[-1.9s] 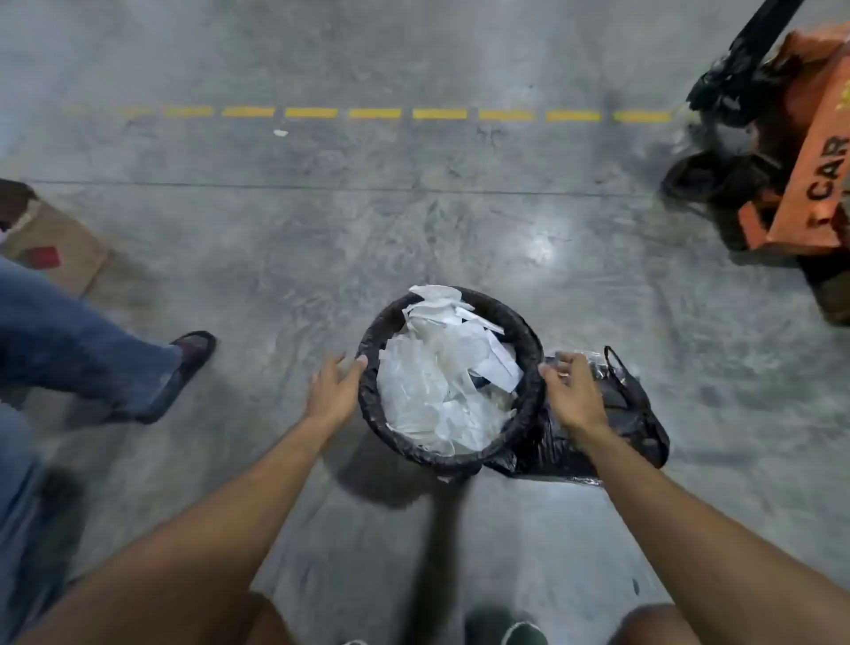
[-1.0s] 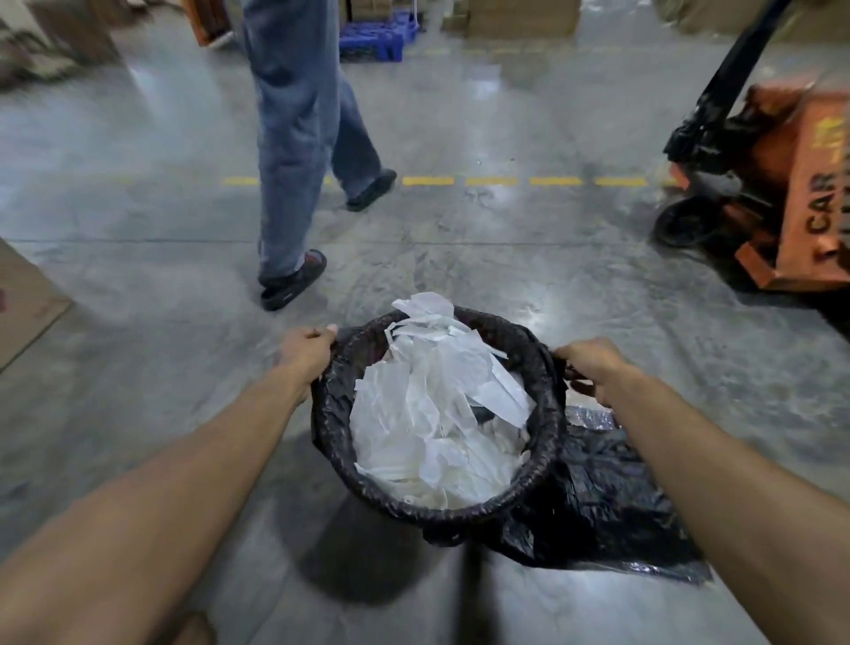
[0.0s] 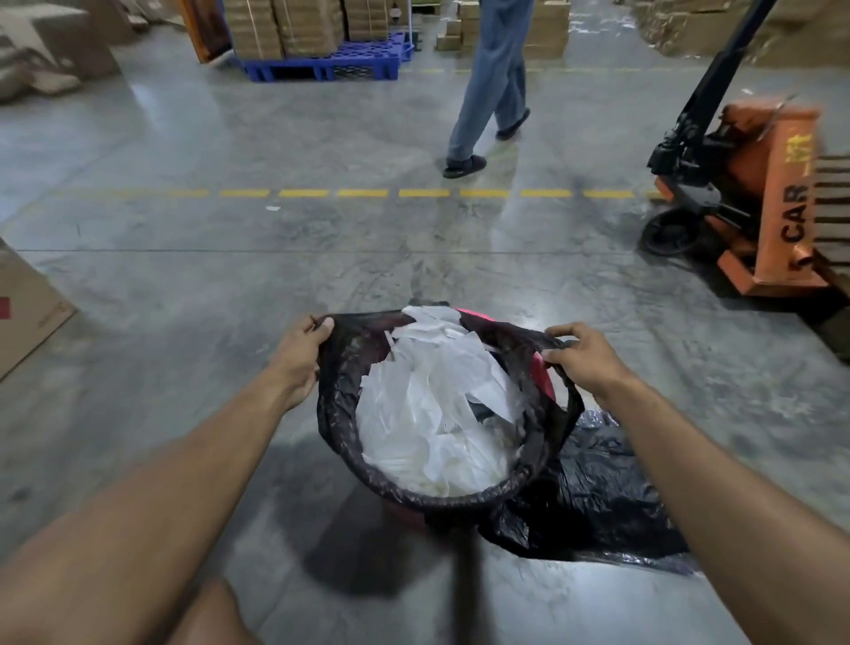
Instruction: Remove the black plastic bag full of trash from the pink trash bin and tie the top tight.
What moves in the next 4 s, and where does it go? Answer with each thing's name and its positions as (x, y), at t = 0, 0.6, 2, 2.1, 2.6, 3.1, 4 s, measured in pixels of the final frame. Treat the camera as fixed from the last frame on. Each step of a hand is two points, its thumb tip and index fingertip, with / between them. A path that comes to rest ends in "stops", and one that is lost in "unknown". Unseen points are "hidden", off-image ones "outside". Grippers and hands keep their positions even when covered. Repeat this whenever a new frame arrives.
black plastic bag full of paper trash: (441, 408) (432, 407) (433, 401) (435, 397) (450, 430) (449, 429) (449, 437)
left hand: (335, 323)/(341, 328) (328, 414)/(333, 413) (292, 309)/(305, 317) (354, 301)/(357, 290) (482, 374)/(488, 389) (491, 343)/(499, 382) (465, 394)/(451, 393)
right hand: (544, 360)/(543, 342) (533, 439)/(544, 431) (563, 325)/(559, 339) (538, 327)/(540, 338) (476, 350)/(484, 346) (500, 357)/(499, 353) (506, 365)/(494, 341)

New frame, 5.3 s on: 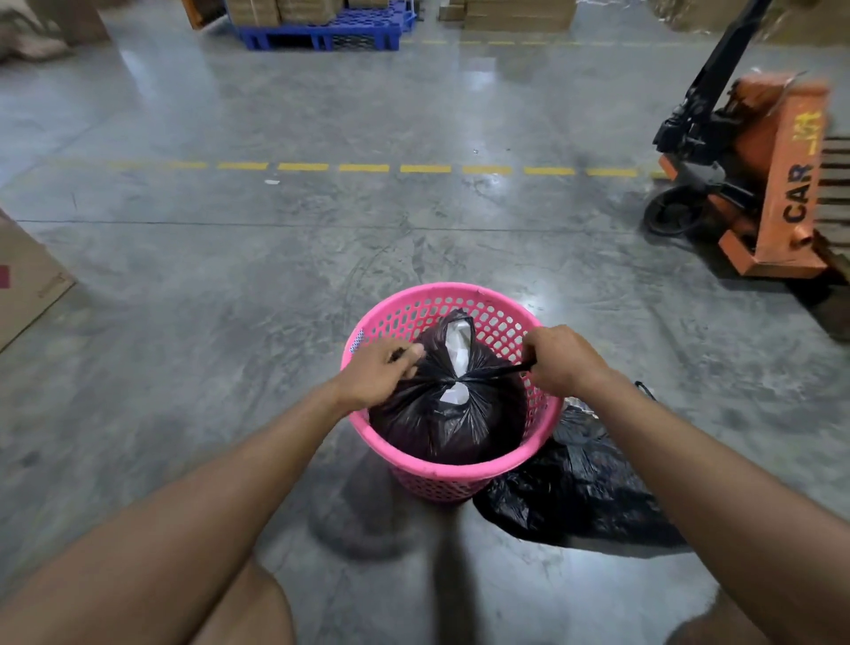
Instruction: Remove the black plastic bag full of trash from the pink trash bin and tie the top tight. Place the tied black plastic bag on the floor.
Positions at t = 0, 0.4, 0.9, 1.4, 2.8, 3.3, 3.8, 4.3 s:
black plastic bag full of paper trash: (449, 399) (454, 402) (451, 405) (444, 404) (466, 397) (496, 368) (523, 170) outside
left hand: (421, 344)/(417, 375) (460, 347)/(472, 359) (455, 346)/(470, 366) (448, 337)/(460, 344) (458, 385)/(454, 357) (438, 334)/(440, 317) (388, 115)/(351, 117) outside
right hand: (540, 368)/(532, 363) (485, 342)/(480, 339) (485, 356)/(487, 357) (463, 383)/(460, 380) (540, 349)/(549, 331) (548, 355)/(550, 339) (535, 236)/(512, 212) (169, 428)/(200, 299)

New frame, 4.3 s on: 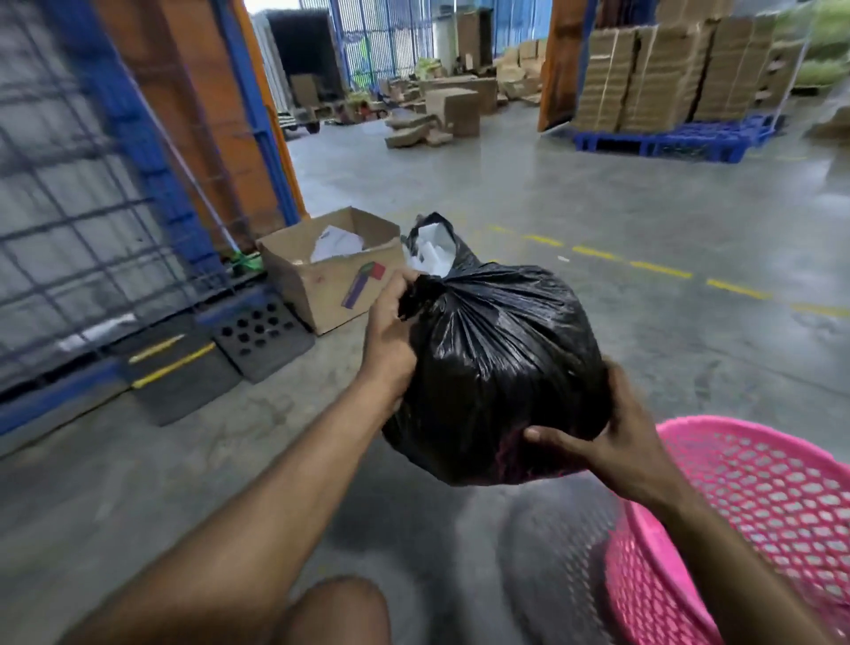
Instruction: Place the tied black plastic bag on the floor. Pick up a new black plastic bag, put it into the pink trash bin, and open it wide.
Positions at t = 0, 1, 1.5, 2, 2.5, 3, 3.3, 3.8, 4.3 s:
black plastic bag full of paper trash: (494, 370) (224, 349) (230, 349) (207, 357) hidden hidden hidden hidden hidden
pink perforated trash bin: (737, 545) (737, 545) (737, 545) (737, 545) (737, 545) (696, 531) (695, 528) (734, 543) (773, 583)
left hand: (448, 299)/(434, 296) (196, 320)/(199, 318) (233, 360)/(218, 343) (329, 360)/(337, 350) (636, 556)/(653, 539) outside outside outside (845, 627)/(820, 609)
right hand: (531, 437)/(570, 350) (263, 348)/(285, 315) (267, 374)/(266, 355) (426, 368)/(427, 367) (831, 523)/(832, 515) outside outside outside outside

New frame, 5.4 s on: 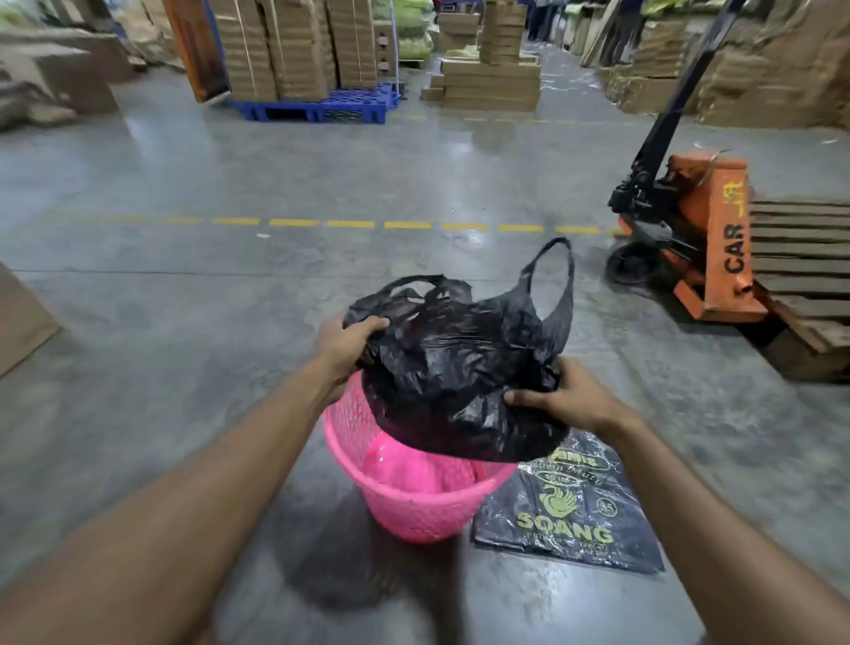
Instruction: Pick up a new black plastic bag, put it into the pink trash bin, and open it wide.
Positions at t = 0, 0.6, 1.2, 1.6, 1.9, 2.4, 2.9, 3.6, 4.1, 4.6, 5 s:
empty black plastic bag: (458, 372) (416, 429) (418, 430) (406, 434) (408, 437) (417, 436) (429, 411) (433, 449) (427, 433) stops
left hand: (392, 332)/(394, 326) (370, 386)/(375, 381) (314, 364)/(335, 353) (308, 349)/(287, 372) (266, 426)/(238, 421) (293, 342)/(292, 332) (301, 390)/(302, 373) (323, 493)/(300, 398) (325, 379)/(317, 389) (368, 380)/(361, 370) (359, 346)/(353, 351)
right hand: (504, 400)/(510, 376) (434, 418)/(455, 392) (464, 355)/(467, 356) (456, 399)/(467, 389) (443, 383)/(437, 378) (541, 375)/(529, 371) (562, 411)/(578, 392) (553, 492)/(558, 421) (524, 385)/(536, 399) (485, 373)/(487, 376) (487, 347)/(492, 350)

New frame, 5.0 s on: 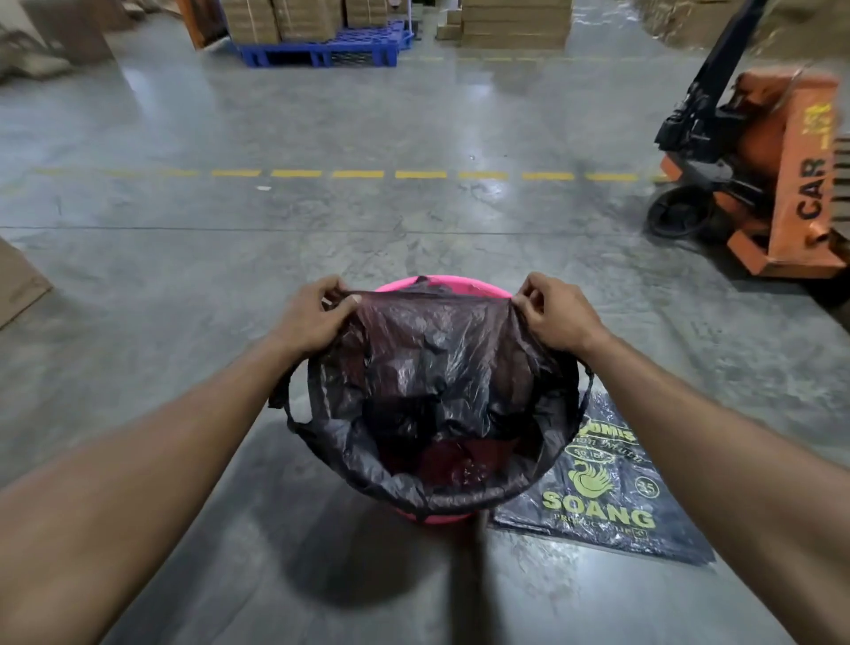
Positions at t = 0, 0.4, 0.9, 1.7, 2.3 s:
pink perforated trash bin: (441, 402) (440, 422) (439, 405) stops
empty black plastic bag: (440, 399) (441, 418) (443, 393) stops
left hand: (358, 300)/(351, 306) (357, 290)/(349, 316) (333, 335)/(349, 363) (334, 407)/(307, 352) (329, 398)/(318, 334)
right hand: (514, 302)/(520, 305) (499, 283)/(511, 288) (532, 325)/(529, 339) (541, 376)/(545, 365) (550, 388)/(557, 369)

